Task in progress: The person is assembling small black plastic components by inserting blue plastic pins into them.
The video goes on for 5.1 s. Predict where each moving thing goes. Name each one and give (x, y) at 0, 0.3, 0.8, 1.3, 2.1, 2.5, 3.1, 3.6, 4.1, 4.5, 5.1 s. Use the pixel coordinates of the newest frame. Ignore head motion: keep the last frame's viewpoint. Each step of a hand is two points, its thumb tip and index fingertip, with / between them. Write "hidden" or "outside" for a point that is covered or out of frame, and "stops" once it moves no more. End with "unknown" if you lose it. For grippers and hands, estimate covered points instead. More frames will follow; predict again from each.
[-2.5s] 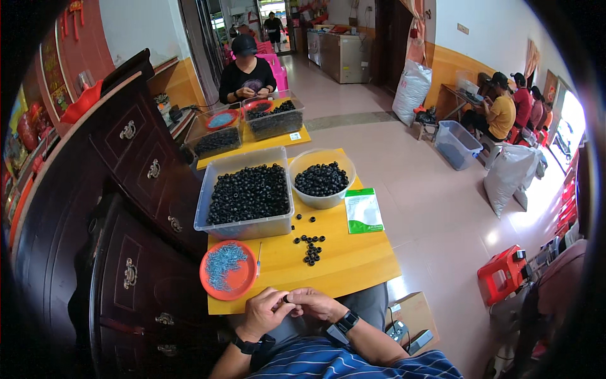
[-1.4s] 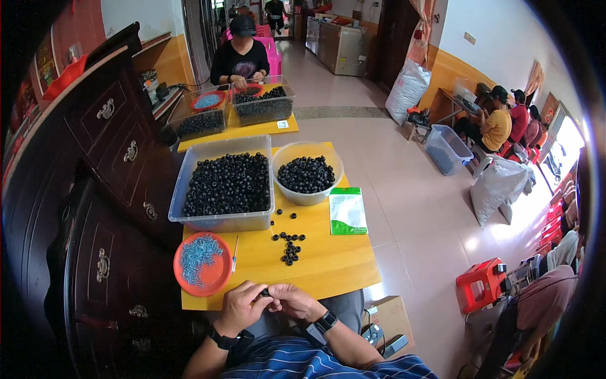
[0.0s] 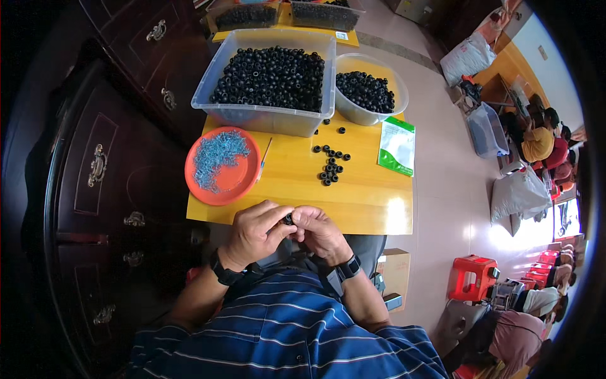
right hand: (297, 211)/(292, 220) (294, 209)/(287, 219) (293, 209)/(287, 216) (294, 206)/(284, 215) (293, 206)/(289, 216) (290, 207)/(285, 216) (294, 204)/(286, 215) (292, 204)/(286, 220) (294, 201)/(288, 218) stops

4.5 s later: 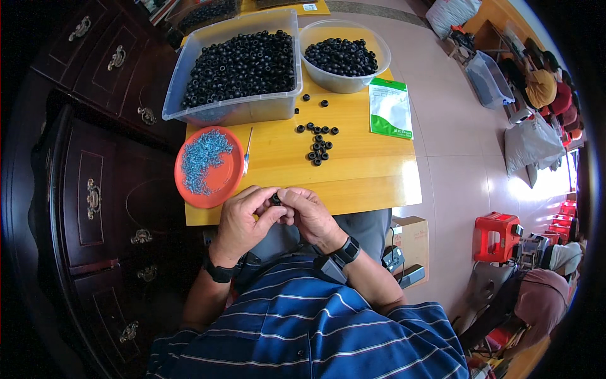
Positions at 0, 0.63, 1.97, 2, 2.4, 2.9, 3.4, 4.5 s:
black plastic ring assembly: (275, 199) (275, 198) (277, 203) (277, 203) (278, 198) (278, 198) (277, 201) (277, 215)
left hand: (280, 208)/(279, 191) (283, 208)/(280, 189) (281, 212)/(279, 198) (281, 211)/(277, 199) (275, 204)/(271, 197) (272, 205)/(271, 197) (273, 208)/(270, 204) (281, 229)/(283, 207)
right hand: (282, 188)/(280, 208) (283, 188)/(281, 207) (284, 196)/(274, 197) (284, 196)/(274, 197) (287, 196)/(281, 192) (286, 196)/(282, 191) (285, 198)/(278, 192) (283, 211)/(286, 206)

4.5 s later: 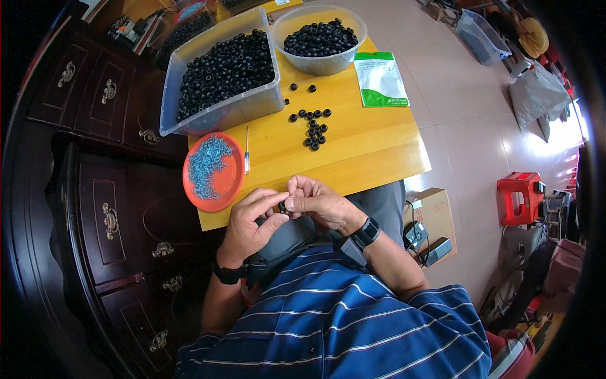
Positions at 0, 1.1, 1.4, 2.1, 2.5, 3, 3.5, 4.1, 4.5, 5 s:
left hand: (288, 219)/(286, 197) (292, 216)/(287, 197) (290, 221)/(287, 200) (294, 219)/(287, 201) (295, 218)/(288, 202) (297, 218)/(291, 196) (298, 220)/(291, 198) (291, 207)/(291, 186) (291, 205)/(289, 184) (286, 211)/(278, 186)
right hand: (287, 200)/(290, 196) (290, 205)/(296, 202) (288, 209)/(299, 205) (291, 200)/(297, 200) (290, 204)/(299, 202) (292, 202)/(302, 198) (289, 204)/(302, 200) (291, 196)/(305, 194) (290, 192)/(304, 190) (284, 198)/(296, 193)

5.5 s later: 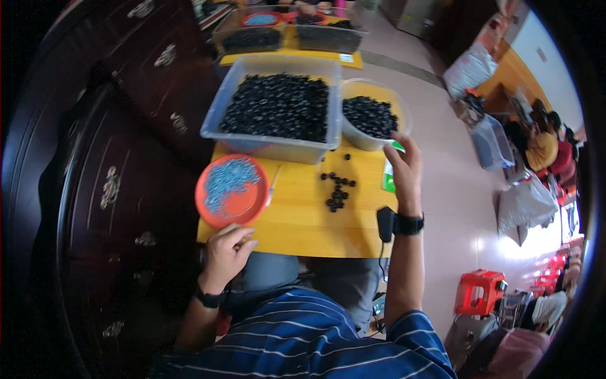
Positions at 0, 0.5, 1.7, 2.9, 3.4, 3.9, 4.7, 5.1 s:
black plastic ring: (340, 205) (340, 205) (348, 206) (340, 230) (336, 228) (334, 226) (331, 227) (344, 228)
left hand: (254, 242)/(252, 232) (248, 209)/(247, 202) (253, 206)/(252, 204) (319, 235)/(320, 231) (324, 229)/(326, 226) (320, 226)/(322, 224) (322, 228)/(323, 216) (326, 208)/(321, 193)
right hand: (385, 144)/(390, 137) (345, 216)/(345, 214) (347, 208)/(348, 205) (343, 227)/(336, 223) (338, 225)/(332, 217) (337, 222)/(330, 220) (333, 223)/(323, 221) (346, 224)/(337, 221)

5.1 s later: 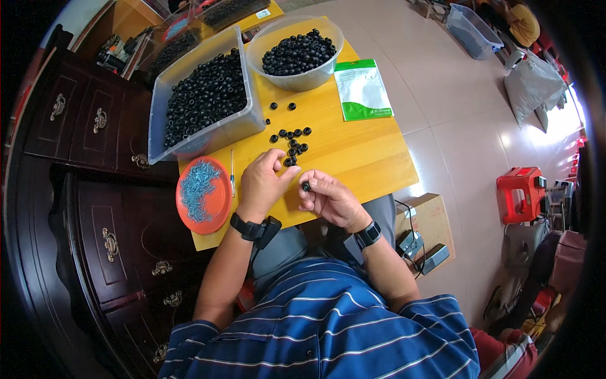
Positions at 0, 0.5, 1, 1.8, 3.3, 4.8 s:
black plastic ring: (306, 187) (304, 185) (310, 182) (294, 196) (284, 198) (285, 201)
small black plastic insert: hidden hidden (292, 170) (282, 199) (274, 201) (275, 204)
left hand: (294, 169)/(282, 157) (288, 159)/(286, 145) (294, 171)/(294, 165) (279, 203)/(278, 194) (272, 206)/(271, 198) (274, 207)/(272, 198)
right hand: (314, 179)/(303, 180) (313, 179)/(299, 179) (319, 177)/(308, 177) (302, 198)/(299, 189) (290, 203)/(288, 194) (292, 200)/(284, 196)

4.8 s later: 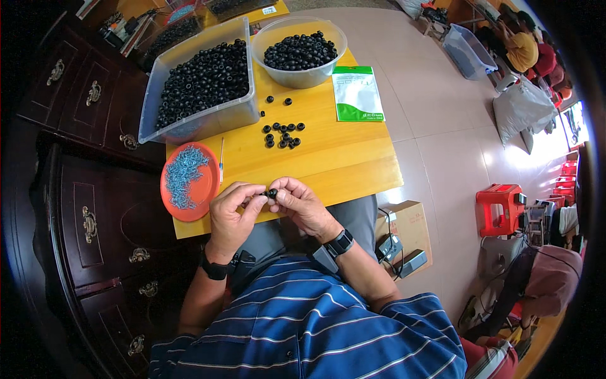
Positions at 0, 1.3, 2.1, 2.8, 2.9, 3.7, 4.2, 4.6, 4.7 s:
black plastic ring: (273, 193) (273, 195) (272, 197) (272, 198) (273, 198) (270, 213) (267, 217) stops
left hand: (262, 197)/(261, 189) (265, 197)/(263, 191) (266, 203)/(265, 196) (267, 204)/(263, 197) (267, 204)/(264, 197) (272, 227)/(274, 204) (272, 226)/(271, 206) (270, 226)/(268, 206) (273, 229)/(273, 208)
right hand: (280, 192)/(272, 189) (278, 198)/(274, 190) (280, 195)/(274, 189) (281, 195)/(273, 189) (282, 195)/(273, 189) (277, 204)/(273, 197) (273, 209)/(274, 204) (270, 212)/(270, 203) (274, 214)/(273, 204)

